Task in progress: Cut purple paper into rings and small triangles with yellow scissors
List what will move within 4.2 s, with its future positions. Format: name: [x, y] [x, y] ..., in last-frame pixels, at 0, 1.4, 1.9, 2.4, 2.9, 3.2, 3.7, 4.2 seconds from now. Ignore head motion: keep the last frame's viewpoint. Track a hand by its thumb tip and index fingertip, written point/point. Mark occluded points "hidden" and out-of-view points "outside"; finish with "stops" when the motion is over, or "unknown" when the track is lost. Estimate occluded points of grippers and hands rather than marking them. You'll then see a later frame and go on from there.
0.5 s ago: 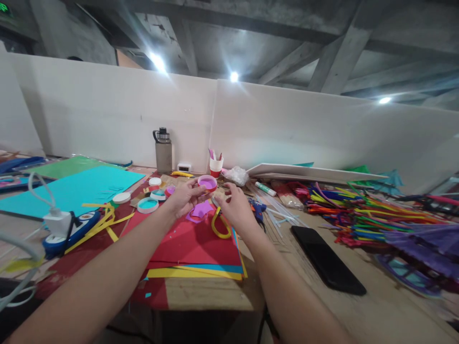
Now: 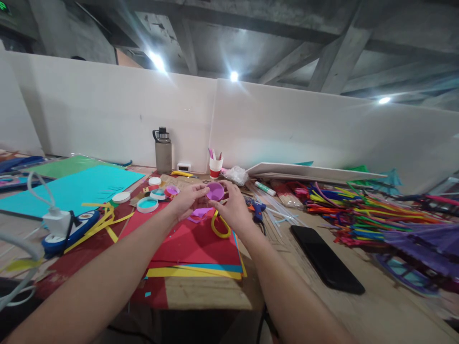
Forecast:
red bottle cap with purple lining: [215, 192] [218, 202] stops
left hand: [212, 188]/[213, 189] [219, 191]/[222, 198] [217, 189]/[219, 193] [221, 194]/[221, 195] [216, 188]/[217, 192] [218, 192]/[218, 193] [220, 194]/[219, 195] [219, 193]/[222, 193]
right hand: [212, 201]/[217, 181] [223, 195]/[219, 198] [223, 195]/[219, 194] [224, 196]/[220, 197] [224, 193]/[219, 193] [224, 194]/[221, 195] stops

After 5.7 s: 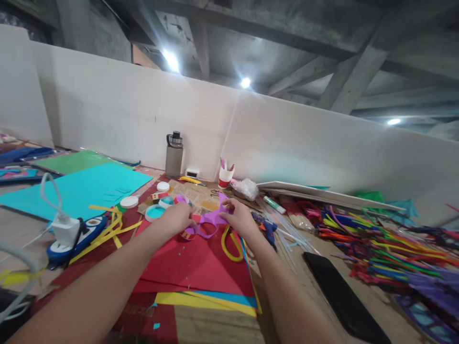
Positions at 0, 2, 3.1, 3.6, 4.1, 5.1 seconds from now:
purple paper with large round hole: [221, 207] [209, 195] [207, 226] [208, 221] [214, 225] [213, 197]
smaller purple paper scrap with hole: [207, 225] [231, 203] [213, 219] hidden hidden [196, 216]
left hand: [195, 223]/[189, 224] [201, 201]/[197, 194] [207, 205]/[206, 211] [214, 212]/[212, 214] [218, 221]/[214, 220] [207, 199]/[201, 200]
right hand: [221, 213]/[222, 205] [240, 200]/[236, 199] [220, 217]/[216, 217] [214, 216]/[215, 218] unknown

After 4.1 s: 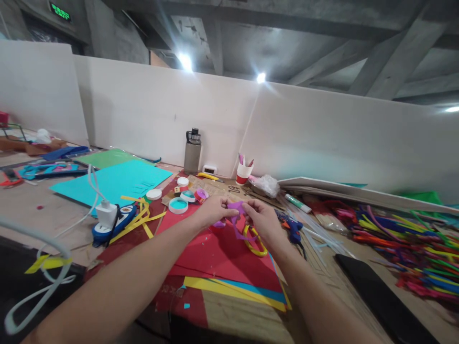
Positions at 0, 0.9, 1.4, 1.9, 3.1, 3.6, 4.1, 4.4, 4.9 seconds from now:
purple paper with large round hole: [236, 216] [235, 188] [270, 220] [269, 233] [243, 184] [220, 168] [219, 162] [218, 162] [214, 157]
left hand: [240, 213]/[236, 212] [230, 190]/[223, 191] [256, 221]/[249, 216] [243, 223]/[246, 220] [209, 190]/[225, 190] [198, 169]/[216, 171] [199, 168]/[208, 173] [200, 168]/[211, 170] [201, 166]/[204, 167]

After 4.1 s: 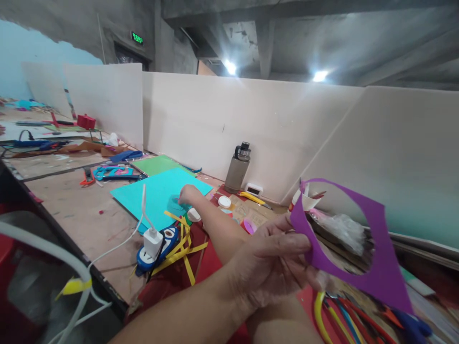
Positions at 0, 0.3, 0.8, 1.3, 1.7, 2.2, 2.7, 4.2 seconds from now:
purple paper with large round hole: [348, 239] [342, 236] [330, 223] [313, 208] [320, 236] [324, 241] [323, 244] [320, 248]
left hand: [300, 237]/[308, 240] [302, 236]/[314, 237] [301, 232]/[301, 229] [307, 229]/[300, 225] [306, 241]/[297, 232] [312, 254]/[312, 250] [323, 261]/[308, 255] [329, 273]/[316, 259]
right hand: [174, 187]/[178, 185] [174, 196]/[178, 193] [188, 183]/[186, 187] [285, 209]/[281, 204] [389, 264]/[386, 263] [346, 267]/[344, 266] [341, 264]/[342, 265] [335, 266]/[334, 265]

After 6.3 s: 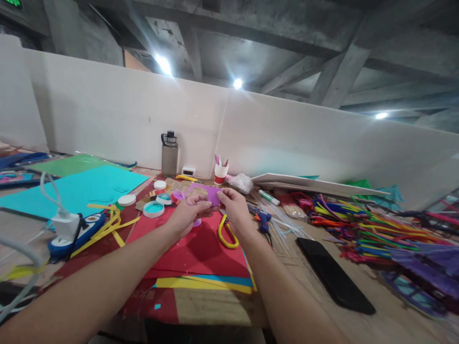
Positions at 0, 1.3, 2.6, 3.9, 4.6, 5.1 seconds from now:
left hand: [215, 202]/[211, 201] [213, 202]/[208, 199] [206, 200]/[202, 200] [207, 199]/[204, 200] [203, 192]/[205, 196] [208, 194]/[206, 198]

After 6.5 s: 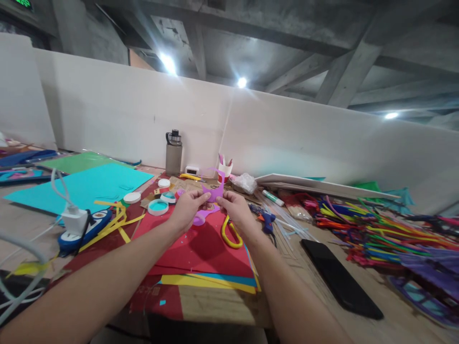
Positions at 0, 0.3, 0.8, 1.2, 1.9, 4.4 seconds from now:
yellow-handled scissors: [229, 229] [229, 229] [229, 229] [229, 227] [232, 204] [222, 215]
purple paper with large round hole: [216, 190] [216, 187] [213, 186] [208, 181] [203, 177] [202, 173]
left hand: [213, 193]/[211, 198] [214, 195]/[212, 196] [211, 193]/[207, 196] [206, 189]/[202, 192] [201, 185]/[199, 187] [200, 182]/[198, 184]
right hand: [216, 198]/[218, 201] [216, 196]/[218, 200] [212, 195]/[212, 198] [228, 215]/[233, 214] [230, 208]/[229, 196] [214, 216]/[212, 213]

